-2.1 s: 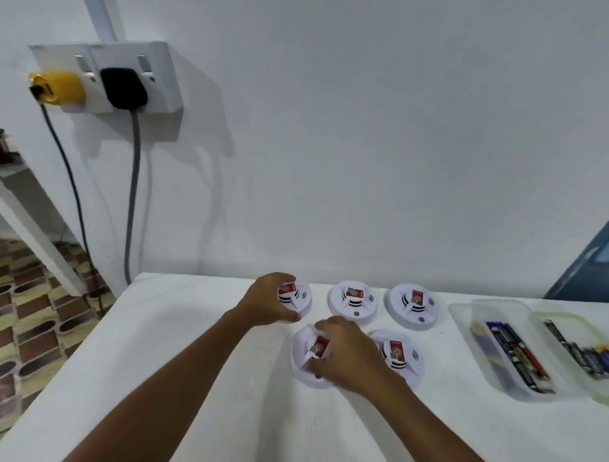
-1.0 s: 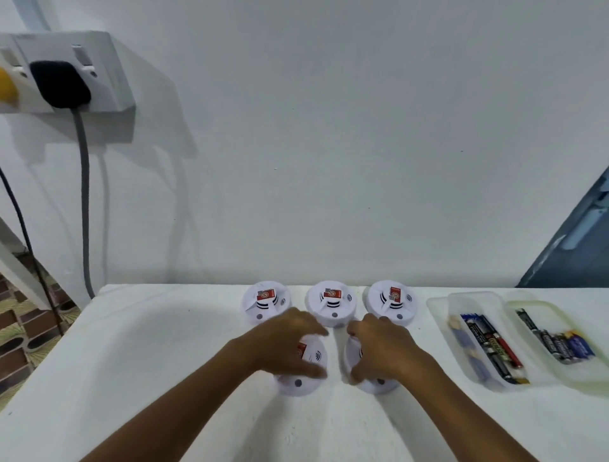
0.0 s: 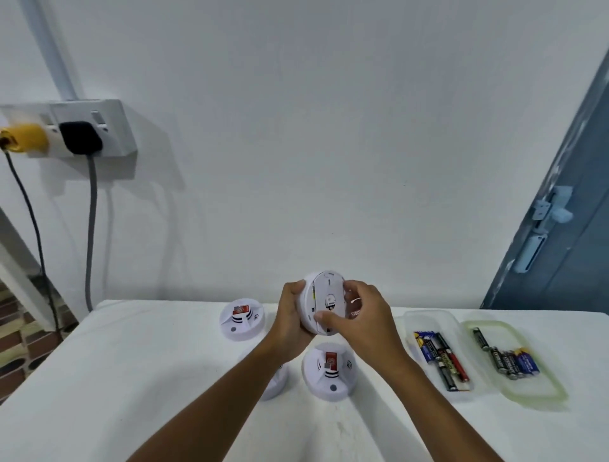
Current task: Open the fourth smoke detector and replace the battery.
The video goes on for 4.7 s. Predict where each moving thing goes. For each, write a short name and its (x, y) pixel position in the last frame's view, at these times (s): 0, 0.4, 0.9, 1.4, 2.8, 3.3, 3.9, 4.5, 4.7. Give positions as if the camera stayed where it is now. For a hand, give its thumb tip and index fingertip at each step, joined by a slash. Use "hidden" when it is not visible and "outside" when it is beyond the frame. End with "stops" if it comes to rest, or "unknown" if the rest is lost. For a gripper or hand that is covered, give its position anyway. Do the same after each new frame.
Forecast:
white round smoke detector: (320, 303) (325, 321) (306, 326) (248, 336) (500, 320) (506, 320) (509, 322) (500, 316) (487, 315)
white plastic mounting plate: (328, 302) (335, 320) (348, 339) outside (301, 460) stops
blue and yellow battery: hidden hidden (314, 344) (258, 355) (516, 335) (521, 333) (522, 330) (534, 328) (520, 332)
red and black battery: hidden hidden (312, 334) (256, 344) (510, 326) (515, 326) (517, 330) (509, 323) (495, 321)
left hand: (307, 283)/(342, 287) (316, 298)/(341, 298) (289, 304)/(320, 311) (227, 317)/(259, 314) (481, 308)/(504, 300) (493, 301)/(504, 301) (489, 304)/(513, 302) (492, 297)/(496, 294) (479, 296)/(478, 294)
right hand: (317, 313)/(340, 284) (329, 343)/(341, 300) (336, 360)/(345, 329) outside/(293, 445) (533, 340)/(525, 315) (526, 347)/(523, 324) (523, 325)/(530, 327) (540, 322)/(550, 319) (518, 326)/(528, 321)

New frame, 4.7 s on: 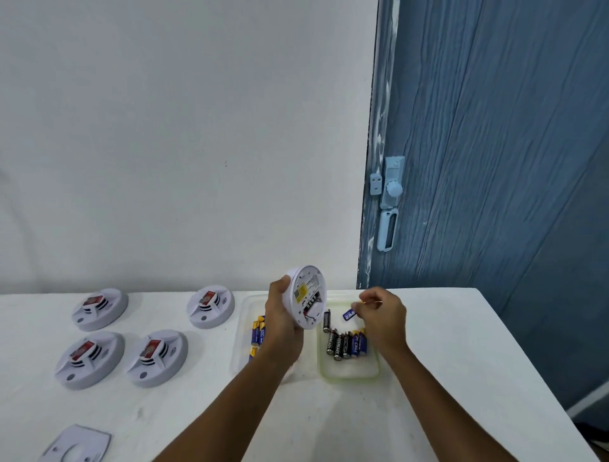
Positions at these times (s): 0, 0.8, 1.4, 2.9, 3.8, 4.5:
white round smoke detector: (304, 297) (301, 301) (301, 301) (298, 295) (264, 298) (193, 311)
blue and yellow battery: (351, 312) hidden hidden hidden hidden (340, 324)
red and black battery: (311, 303) (308, 307) (309, 307) (307, 304) hidden (347, 323)
left hand: (289, 279)/(305, 276) (282, 283)/(311, 278) (283, 282)/(306, 281) (280, 274)/(307, 278) (242, 280)/(269, 276) (170, 293)/(198, 287)
right hand: (353, 307)/(359, 301) (305, 317)/(311, 289) (302, 311)/(305, 289) (308, 309)/(301, 295) (344, 304)/(342, 314) (248, 372)/(254, 349)

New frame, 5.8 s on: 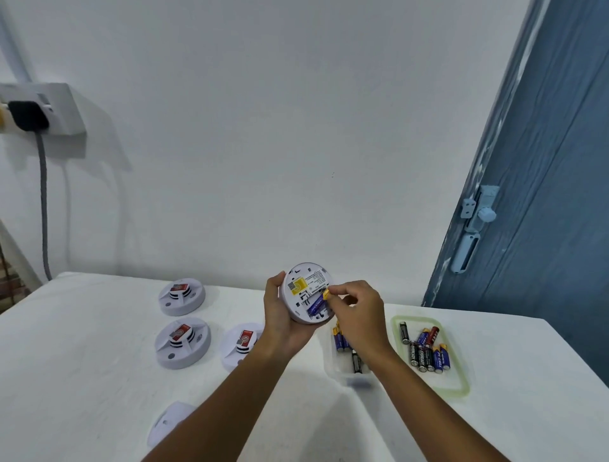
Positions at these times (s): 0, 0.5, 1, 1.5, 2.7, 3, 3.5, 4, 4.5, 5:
white round smoke detector: (307, 292) (302, 291) (306, 303) (298, 301) (309, 300) (316, 295) (319, 299) (315, 306) (314, 320) (146, 373)
blue and yellow battery: (319, 303) (311, 305) (315, 316) (307, 313) (323, 307) (328, 305) (330, 310) (322, 323) (323, 336) (162, 387)
black battery: hidden hidden hidden (340, 335) (317, 304) (322, 300) (325, 304) (318, 315) (319, 327) (154, 379)
left hand: (291, 274)/(317, 271) (285, 273)/(310, 270) (289, 283)/(312, 282) (281, 281)/(303, 279) (297, 280)/(320, 284) (301, 277)/(325, 277) (301, 280)/(330, 279) (296, 287)/(326, 286) (292, 299)/(325, 297) (120, 355)/(160, 342)
right hand: (332, 295)/(329, 289) (338, 316)/(319, 298) (358, 349)/(354, 343) (341, 336)/(338, 327) (312, 313)/(318, 303) (314, 308)/(344, 283) (311, 310)/(338, 284) (326, 302)/(329, 297) (332, 313)/(337, 302) (203, 411)/(201, 397)

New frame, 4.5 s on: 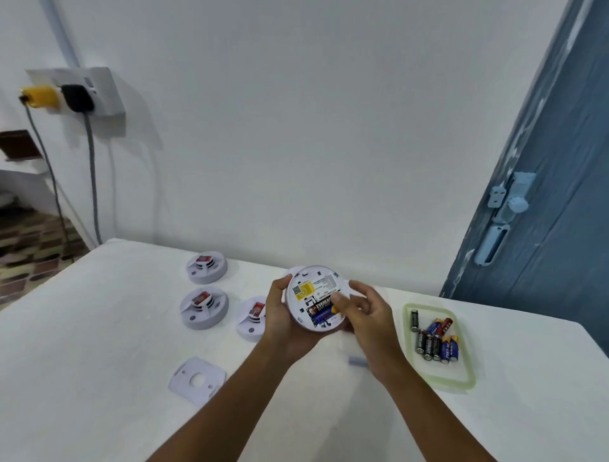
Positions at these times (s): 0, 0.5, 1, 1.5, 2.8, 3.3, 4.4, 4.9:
white round smoke detector: (317, 298) (164, 328) (130, 347) (138, 368) (191, 354) (204, 351) (223, 370) (223, 372)
white plastic mounting plate: (198, 380) (198, 380) (189, 392) (170, 356) (195, 354) hidden hidden hidden
blue and yellow battery: (324, 314) (177, 342) (141, 359) (144, 386) hidden hidden hidden hidden
black battery: (321, 306) (171, 335) (138, 351) (142, 377) hidden hidden hidden hidden
left hand: (297, 277)/(330, 278) (143, 312)/(177, 304) (105, 333)/(148, 317) (122, 351)/(178, 337) (184, 326)/(211, 323) (179, 308)/(197, 299) (196, 365)/(205, 349) (197, 364)/(204, 349)
right hand: (334, 293)/(342, 283) (212, 368)/(212, 356) (184, 396)/(194, 376) (157, 364)/(174, 322) (170, 350)/(205, 320) (201, 361)/(209, 339) (215, 398)/(233, 365) (215, 397)/(235, 364)

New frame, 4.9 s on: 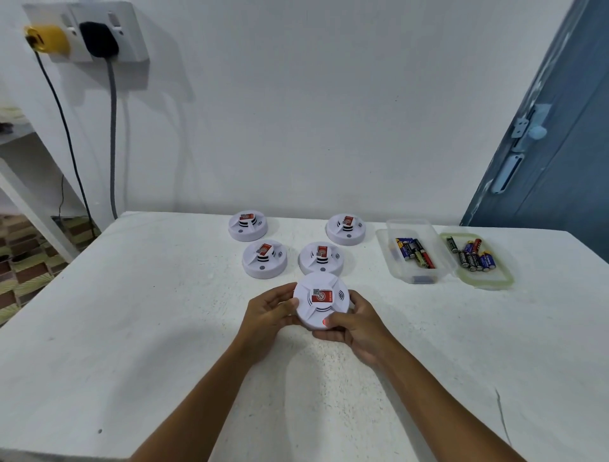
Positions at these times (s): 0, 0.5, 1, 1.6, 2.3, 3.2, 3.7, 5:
white round smoke detector: (321, 300) (319, 300) (321, 299) (320, 299) (320, 299) (321, 299) (321, 300) (297, 228)
left hand: (297, 297)/(300, 283) (294, 296)/(300, 283) (285, 296)/(294, 288) (281, 295)/(289, 287) (281, 296)/(289, 287) (280, 296)/(289, 287) (281, 295)/(289, 287) (282, 222)/(284, 212)
right hand: (320, 321)/(324, 295) (343, 294)/(324, 295) (343, 294)/(325, 294) (343, 295)/(325, 293) (343, 294)/(325, 294) (344, 295)/(325, 293) (344, 295)/(326, 294) (290, 245)/(293, 201)

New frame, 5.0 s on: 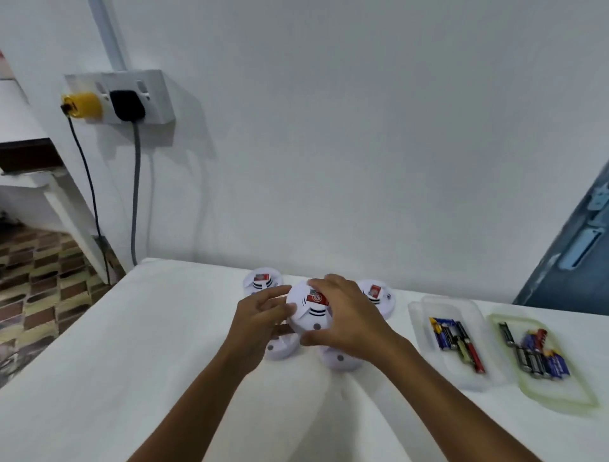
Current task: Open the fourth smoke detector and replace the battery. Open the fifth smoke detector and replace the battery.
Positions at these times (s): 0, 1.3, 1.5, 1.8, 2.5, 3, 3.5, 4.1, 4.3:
white round smoke detector: (311, 308) (309, 291) stops
white round smoke detector: (374, 298) (374, 298) (374, 298) (374, 298) (374, 298) (374, 302) (414, 294) (407, 335) (390, 340)
white round smoke detector: (342, 349) (342, 349) (342, 349) (339, 343) (329, 341) stops
left hand: (293, 305)/(296, 291) (274, 298)/(275, 268) (278, 291)/(278, 262) (289, 346)/(302, 311) (294, 341)/(304, 301) (392, 316)/(386, 288) (400, 274)/(424, 279) (394, 313)/(411, 300) (380, 317)/(398, 308)
right hand: (298, 338)/(307, 278) (298, 309)/(308, 271) (299, 302)/(312, 269) (318, 355)/(326, 318) (306, 348)/(314, 308) (404, 303)/(408, 290) (440, 308)/(442, 287) (414, 358)/(416, 306) (396, 370)/(404, 317)

